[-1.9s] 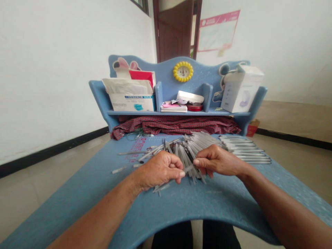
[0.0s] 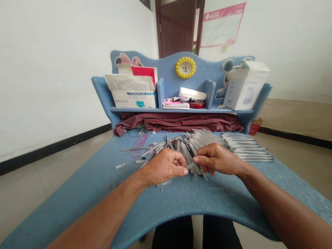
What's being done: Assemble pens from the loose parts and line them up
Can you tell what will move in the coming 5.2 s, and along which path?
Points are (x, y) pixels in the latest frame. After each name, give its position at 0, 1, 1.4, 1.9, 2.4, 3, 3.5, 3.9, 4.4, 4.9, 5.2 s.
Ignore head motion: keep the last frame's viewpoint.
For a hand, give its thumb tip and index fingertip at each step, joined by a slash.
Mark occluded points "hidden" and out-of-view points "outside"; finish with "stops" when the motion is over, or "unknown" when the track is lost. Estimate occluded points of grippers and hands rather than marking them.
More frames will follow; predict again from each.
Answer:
translucent gray pen: (179, 174) (190, 159) (200, 144) (203, 140) (200, 148) (204, 165) (202, 162) (200, 160) (191, 149) (183, 150) (183, 149)
left hand: (190, 174)/(185, 173) (193, 166)/(188, 165) (182, 148)/(179, 147) (178, 152)/(180, 153) (174, 164)/(175, 168) (176, 176)/(176, 179) (176, 175)/(179, 175) (182, 173)/(180, 172) (174, 146)/(172, 148) (171, 146)/(167, 148) (170, 144)/(167, 147)
right hand: (191, 163)/(205, 169) (202, 164)/(203, 165) (214, 143)/(217, 144) (214, 141)/(216, 143) (213, 148)/(217, 150) (218, 160)/(224, 161) (218, 158)/(221, 159) (215, 156)/(219, 158) (205, 156)/(206, 159) (199, 156)/(200, 161) (196, 157)/(198, 161)

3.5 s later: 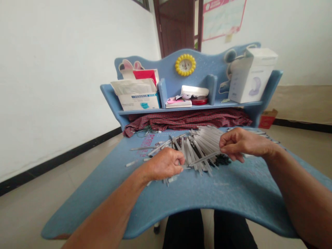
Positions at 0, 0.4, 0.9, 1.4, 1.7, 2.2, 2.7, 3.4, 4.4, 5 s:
translucent gray pen: (205, 158) (203, 156) (193, 146) (185, 146) (185, 146) (188, 146) (189, 149) (240, 124) hidden hidden
left hand: (180, 170)/(182, 171) (185, 169)/(183, 168) (176, 144)/(175, 145) (172, 143)/(170, 145) (172, 142)/(169, 145) (179, 142)/(175, 149) (182, 145)/(179, 151) (182, 147)/(182, 150) (183, 149)/(182, 152) (185, 151)/(184, 154)
right hand: (221, 153)/(225, 155) (218, 151)/(222, 153) (207, 152)/(209, 154) (201, 152)/(203, 156) (199, 153)/(201, 157) (201, 151)/(201, 154) (199, 152)/(197, 154) (242, 119)/(239, 118) (217, 138)/(216, 141) (206, 153)/(209, 158)

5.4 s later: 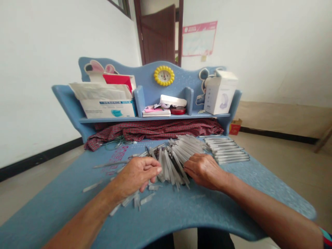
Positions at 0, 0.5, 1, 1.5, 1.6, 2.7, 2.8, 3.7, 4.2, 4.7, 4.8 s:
translucent pen barrel: hidden hidden hidden hidden hidden hidden hidden (157, 158) (150, 157) (152, 174) (151, 175)
left hand: (163, 169)/(162, 172) (162, 169)/(161, 172) (163, 171)/(163, 174) (164, 171)/(162, 173) (164, 171)/(162, 173) (161, 179)/(167, 172) (162, 180)/(169, 175) (154, 155)/(153, 153) (145, 149)/(143, 149) (155, 155)/(153, 157) (156, 156)/(154, 158)
right hand: (186, 169)/(190, 174) (192, 159)/(196, 164) (189, 164)/(194, 169) (191, 162)/(194, 166) (191, 162)/(195, 167) (189, 169)/(194, 174) (189, 169)/(194, 174) (191, 165)/(196, 171) (193, 164)/(195, 169) (198, 158)/(197, 162) (199, 158)/(198, 162)

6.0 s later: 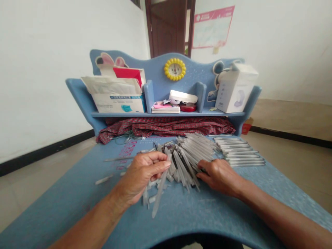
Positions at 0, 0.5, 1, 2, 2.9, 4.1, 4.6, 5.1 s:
translucent pen barrel: (161, 188) (162, 189) (163, 190) (164, 187) (170, 182) (164, 182) (164, 185) (164, 185)
left hand: (171, 164)/(170, 165) (173, 166)/(171, 167) (174, 167)/(172, 168) (173, 167)/(172, 167) (175, 174)/(176, 171) (173, 164)/(171, 165) (175, 167)/(174, 168) (175, 167)/(173, 167)
right hand: (200, 174)/(202, 172) (201, 170)/(205, 173) (203, 168)/(204, 173) (203, 167)/(205, 174) (196, 178)/(201, 186) (205, 164)/(207, 170) (204, 171)/(209, 176) (206, 173)/(210, 180)

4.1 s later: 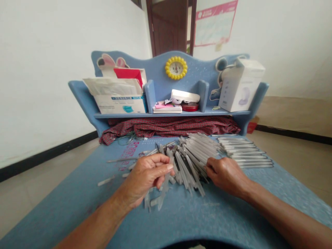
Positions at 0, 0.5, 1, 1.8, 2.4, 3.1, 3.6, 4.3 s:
translucent pen barrel: (165, 185) (165, 188) (165, 188) (168, 185) (169, 178) (163, 184) (162, 190) (164, 199)
black ink refill: hidden hidden hidden (186, 175) (188, 168) (209, 152) (199, 161) (200, 167)
left hand: (174, 166)/(173, 167) (177, 169)/(176, 170) (176, 169)/(175, 169) (176, 171)/(179, 168) (173, 163)/(176, 161) (176, 172)/(175, 171) (176, 175)/(178, 174) (184, 187)/(184, 189)
right hand: (209, 166)/(211, 172) (207, 173)/(213, 178) (209, 175)/(214, 182) (201, 185)/(205, 195) (200, 181)/(199, 177) (232, 144)/(231, 147) (227, 150)/(227, 152) (220, 151)/(220, 154)

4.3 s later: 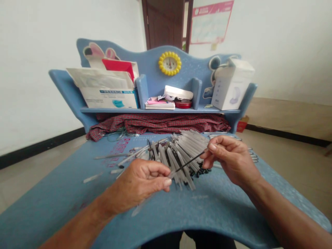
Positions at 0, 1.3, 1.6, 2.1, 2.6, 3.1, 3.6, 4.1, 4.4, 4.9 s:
translucent pen barrel: (153, 194) (156, 190) (160, 193) (162, 198) (161, 204) (159, 213) stops
small black pen end plug: hidden (203, 163) (191, 163) (181, 170) (183, 175) (185, 185) (186, 184) (184, 187) (182, 191) (182, 191)
left hand: (173, 182)/(173, 184) (173, 176)/(172, 178) (177, 180)/(176, 178) (181, 183)/(179, 186) (181, 187)/(179, 188) (183, 198)/(180, 196) (182, 200)/(179, 198) stops
right hand: (209, 147)/(209, 150) (204, 167)/(204, 167) (193, 165)/(191, 163) (183, 172)/(179, 172) (184, 179)/(183, 178) (185, 188)/(189, 192) (185, 186)/(189, 190) (183, 191)/(191, 195) (182, 195)/(192, 198) (183, 196)/(191, 198)

